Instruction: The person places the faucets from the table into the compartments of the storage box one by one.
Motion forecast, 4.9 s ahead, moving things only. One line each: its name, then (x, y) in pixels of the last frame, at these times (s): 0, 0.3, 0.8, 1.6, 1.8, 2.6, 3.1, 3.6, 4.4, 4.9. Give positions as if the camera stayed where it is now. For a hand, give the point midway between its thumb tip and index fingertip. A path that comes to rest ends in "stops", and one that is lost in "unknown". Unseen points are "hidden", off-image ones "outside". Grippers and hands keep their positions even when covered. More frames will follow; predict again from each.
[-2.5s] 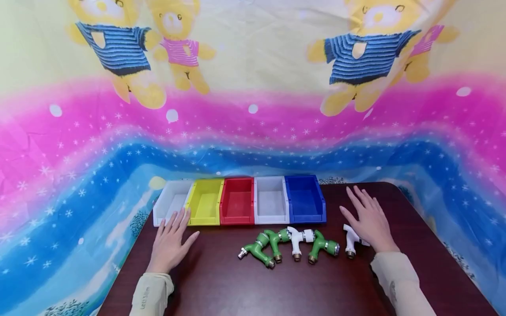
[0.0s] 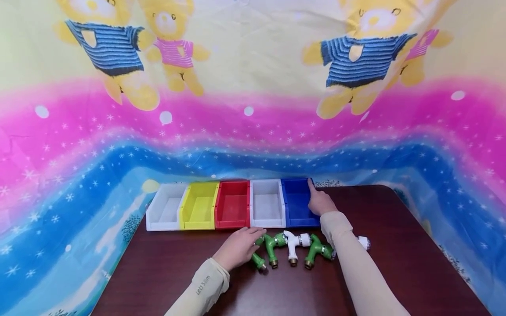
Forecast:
green faucet with metal nozzle: (255, 255) (253, 243) (247, 228) (239, 215) (236, 209) (199, 194) (178, 190) (171, 193) (172, 200) (173, 201)
left hand: (265, 240) (263, 231) (255, 225) (248, 217) (245, 213) (208, 194) (184, 190) (177, 193) (177, 200) (177, 201)

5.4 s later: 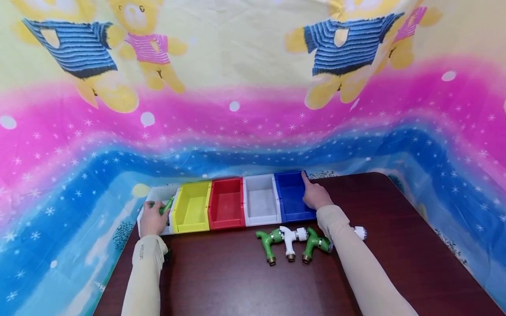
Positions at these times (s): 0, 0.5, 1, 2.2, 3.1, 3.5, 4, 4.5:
left hand: (168, 209) (169, 209) (170, 211) (170, 213) (170, 212) (170, 212) (169, 209) (194, 191)

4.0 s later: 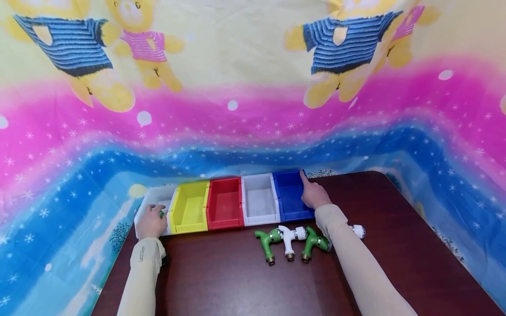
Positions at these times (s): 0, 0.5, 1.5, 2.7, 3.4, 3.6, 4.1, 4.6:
green faucet: (267, 240) (267, 240) (270, 239) (272, 239) (257, 215) (250, 212) (238, 204) (224, 194)
left hand: (166, 209) (191, 192) (273, 252) (274, 250) (261, 233) (256, 228) (246, 216) (234, 204)

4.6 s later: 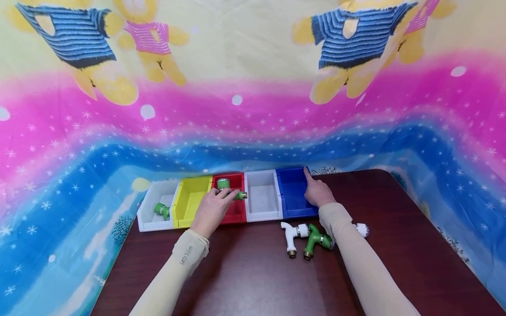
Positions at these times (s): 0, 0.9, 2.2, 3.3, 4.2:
green faucet: (227, 190) (203, 185) (198, 191) (201, 196) (201, 201)
left hand: (237, 200) (215, 190) (204, 190) (205, 196) (205, 200)

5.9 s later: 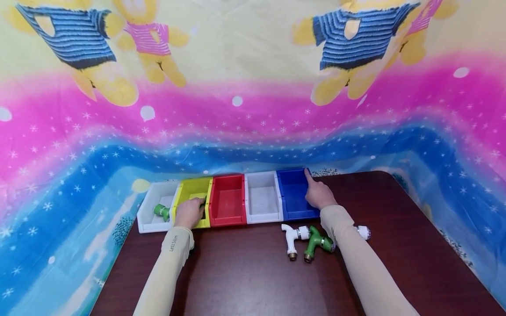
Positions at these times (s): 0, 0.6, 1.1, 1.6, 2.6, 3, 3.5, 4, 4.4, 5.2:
left hand: (207, 204) (207, 208) (207, 208) (207, 206) (201, 207) (201, 207) (202, 206) (200, 197) (237, 196) (302, 247)

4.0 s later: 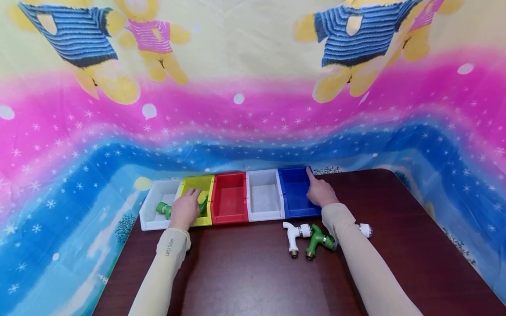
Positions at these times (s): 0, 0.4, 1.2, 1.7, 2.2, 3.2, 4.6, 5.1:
white faucet: (293, 233) (293, 233) (294, 234) (292, 235) (282, 242) (280, 239) (235, 190) (232, 192)
left hand: (201, 195) (238, 194) (304, 245) (297, 244) (286, 245) (283, 246) (242, 196) (236, 195)

